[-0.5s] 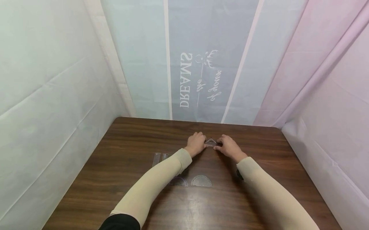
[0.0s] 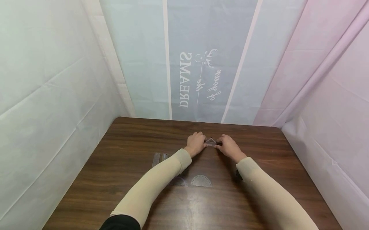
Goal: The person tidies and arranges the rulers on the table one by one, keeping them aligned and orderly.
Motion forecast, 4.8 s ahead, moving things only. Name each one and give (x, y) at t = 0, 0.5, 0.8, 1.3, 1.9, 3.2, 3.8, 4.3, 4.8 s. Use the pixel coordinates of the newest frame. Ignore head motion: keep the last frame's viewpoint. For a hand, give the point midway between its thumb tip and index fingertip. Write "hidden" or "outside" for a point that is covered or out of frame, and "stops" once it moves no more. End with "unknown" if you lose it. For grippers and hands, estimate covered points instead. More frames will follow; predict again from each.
clear plastic triangle ruler: (211, 143) (211, 143) (211, 144) (211, 143) (210, 144) (208, 148) (211, 152) (213, 156) (215, 158)
left hand: (210, 144) (210, 144) (210, 144) (209, 144) (208, 144) (207, 150) (211, 154) (212, 157) (214, 160)
right hand: (219, 146) (219, 146) (219, 146) (218, 146) (218, 147) (216, 152) (219, 156) (220, 159) (223, 162)

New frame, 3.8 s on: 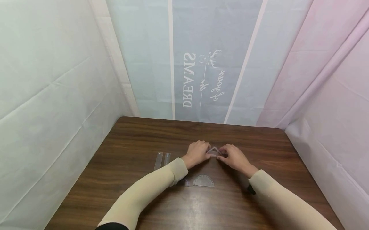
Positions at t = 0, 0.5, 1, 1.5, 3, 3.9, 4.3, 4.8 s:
clear plastic triangle ruler: (214, 152) (216, 156) (217, 158) (219, 163) (228, 178) (230, 182) stops
left hand: (213, 154) (215, 157) (217, 160) (219, 165) (227, 181) (228, 185) stops
right hand: (222, 156) (223, 159) (225, 163) (228, 168) (237, 184) (239, 187) stops

